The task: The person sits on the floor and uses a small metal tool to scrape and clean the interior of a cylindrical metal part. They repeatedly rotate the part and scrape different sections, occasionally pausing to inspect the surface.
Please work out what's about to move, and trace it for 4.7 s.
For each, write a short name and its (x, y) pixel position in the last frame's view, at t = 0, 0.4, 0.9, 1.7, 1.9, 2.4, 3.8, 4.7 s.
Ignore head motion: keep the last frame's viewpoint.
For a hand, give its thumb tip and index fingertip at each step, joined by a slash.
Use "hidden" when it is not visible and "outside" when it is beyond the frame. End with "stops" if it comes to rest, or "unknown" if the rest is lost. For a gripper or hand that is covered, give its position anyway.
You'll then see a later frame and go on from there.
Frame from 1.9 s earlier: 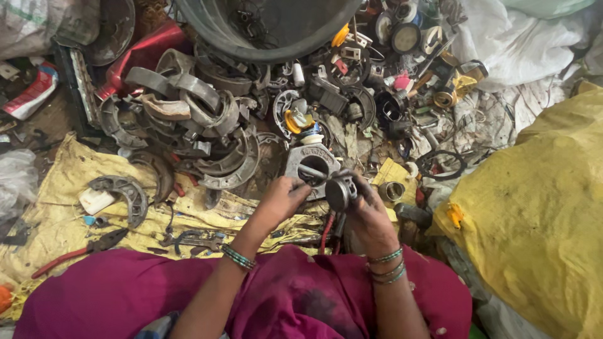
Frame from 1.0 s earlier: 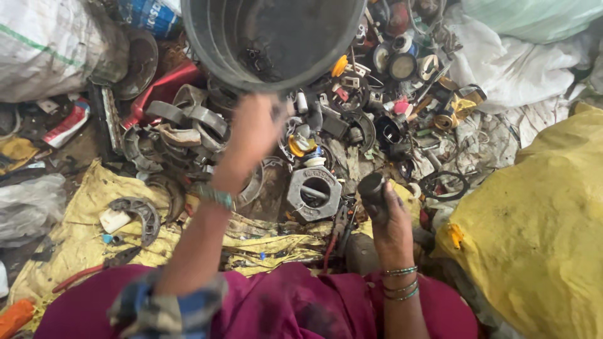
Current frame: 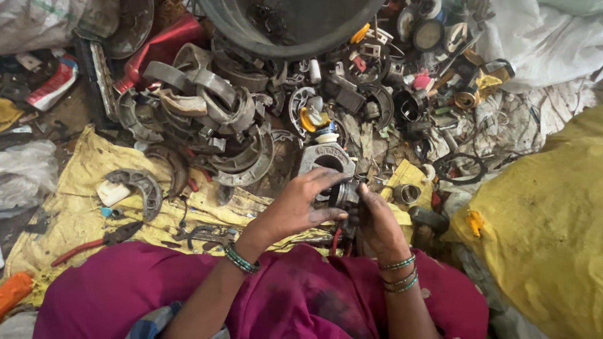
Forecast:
right hand: (366, 184)/(347, 187) (372, 182)/(352, 186) (369, 182)/(356, 186) (373, 180)/(351, 183) (370, 189)/(351, 190) (372, 183)/(352, 186) (348, 219)/(356, 179) (372, 198)/(361, 181)

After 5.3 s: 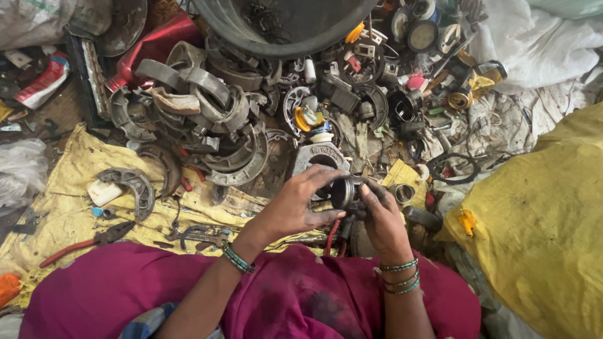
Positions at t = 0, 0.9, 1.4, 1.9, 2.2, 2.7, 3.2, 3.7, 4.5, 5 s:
dark cylindrical metal piston: (348, 193) (348, 192) (346, 191) (336, 194) (334, 196) (330, 200) (330, 198) (331, 199) (351, 191) (349, 194)
left hand: (346, 218)/(345, 173) (350, 215)/(343, 170) (346, 214)/(342, 171) (325, 214)/(328, 175) (324, 219)/(322, 177) (324, 225)/(322, 181) (329, 224)/(327, 177) (320, 220)/(325, 176) (332, 190)/(332, 180) (329, 189)/(339, 165)
right hand: (366, 187)/(354, 178) (363, 194)/(352, 181) (358, 195)/(353, 178) (338, 207)/(341, 182) (337, 210)/(339, 186) (334, 208)/(336, 190) (334, 208)/(338, 189) (334, 204)/(340, 189) (352, 196)/(359, 173) (345, 201)/(352, 174)

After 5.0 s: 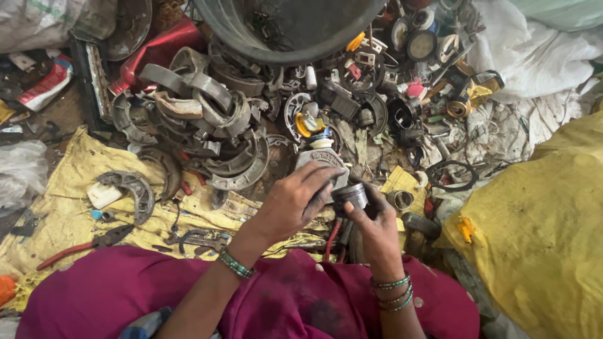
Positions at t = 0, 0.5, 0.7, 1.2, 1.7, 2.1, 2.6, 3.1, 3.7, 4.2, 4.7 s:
left hand: (331, 193)/(340, 169) (326, 207)/(344, 181) (326, 200)/(342, 181) (325, 210)/(344, 177) (330, 222)/(339, 180) (336, 224)/(348, 179) (341, 229)/(352, 184) (349, 231)/(356, 185) (348, 219)/(350, 172) (350, 217)/(348, 181) (343, 219)/(343, 184)
right hand: (346, 205)/(353, 179) (344, 210)/(351, 186) (347, 206)/(352, 187) (343, 213)/(350, 183) (346, 216)/(349, 189) (367, 198)/(358, 190) (371, 198)/(357, 193) (376, 188)/(357, 193) (363, 202)/(357, 184) (362, 202)/(354, 189) (359, 197)/(350, 197)

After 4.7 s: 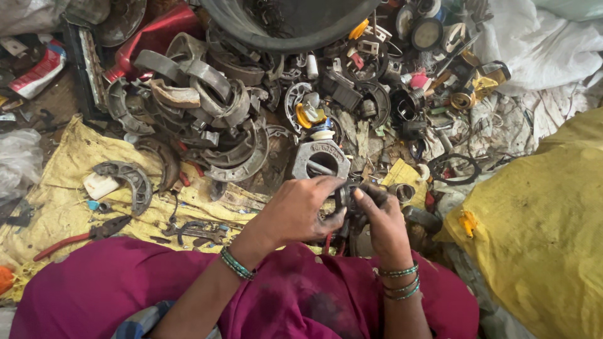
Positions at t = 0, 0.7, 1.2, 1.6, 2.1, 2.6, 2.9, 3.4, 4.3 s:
left hand: (342, 215)/(342, 179) (334, 207)/(337, 185) (351, 219)/(359, 173) (348, 212)/(350, 172) (335, 215)/(343, 178) (341, 216)/(347, 184) (342, 220)/(348, 182) (348, 225)/(347, 178) (340, 216)/(335, 176)
right hand: (358, 192)/(350, 191) (355, 199)/(350, 192) (377, 187)/(361, 186) (367, 198)/(355, 177) (362, 196)/(355, 184) (368, 189)/(354, 189) (374, 185)/(360, 188) (372, 189)/(360, 191) (361, 207)/(356, 183)

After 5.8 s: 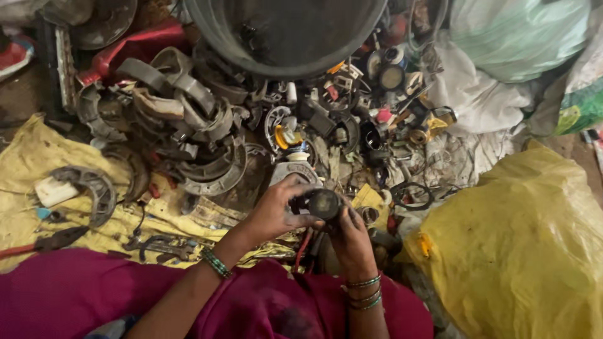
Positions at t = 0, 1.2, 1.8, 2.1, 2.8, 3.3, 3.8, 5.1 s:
dark cylindrical metal piston: (323, 204) (328, 219) (302, 181) (302, 180) (294, 177) (296, 189) (298, 184) (305, 186)
black-handled screwdriver: (315, 245) (315, 245) (315, 245) (315, 245) (333, 207) (322, 207) (320, 204) (323, 210)
left hand: (320, 228)/(318, 189) (324, 238)/(335, 195) (309, 195)/(309, 171) (311, 194)/(308, 174) (308, 184)/(305, 168) (306, 201)/(296, 178) (307, 203)/(302, 170) (309, 206)/(307, 171)
right hand: (347, 207)/(331, 195) (349, 204)/(331, 202) (407, 198)/(399, 190) (343, 215)/(349, 219) (358, 202)/(354, 188) (327, 231)/(329, 206) (329, 233)/(333, 210) (330, 232)/(334, 212)

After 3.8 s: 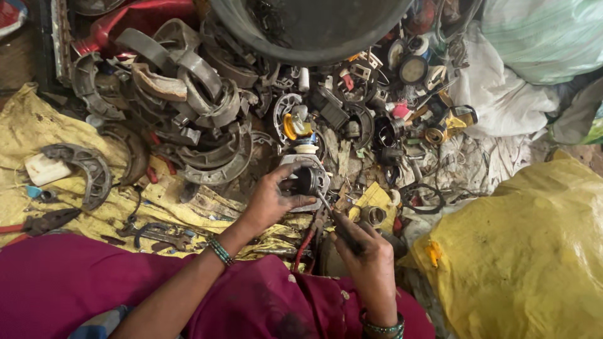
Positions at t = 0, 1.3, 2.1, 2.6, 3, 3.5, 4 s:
dark cylindrical metal piston: (306, 182) (313, 185) (316, 185) (313, 183) (321, 200) (309, 187) (316, 176)
black-handled screwdriver: (338, 222) (341, 227) (333, 235) (338, 233) (354, 229) (348, 225) (452, 206)
left hand: (314, 203)/(312, 167) (316, 206)/(317, 169) (318, 207)/(318, 169) (319, 207)/(318, 165) (325, 220)/(331, 183) (316, 205)/(311, 172) (319, 194)/(320, 163)
right hand: (334, 238)/(341, 214) (335, 237)/(342, 215) (342, 240)/(346, 215) (335, 239)/(341, 217) (343, 231)/(350, 208) (332, 236)/(338, 215) (354, 211)/(359, 199)

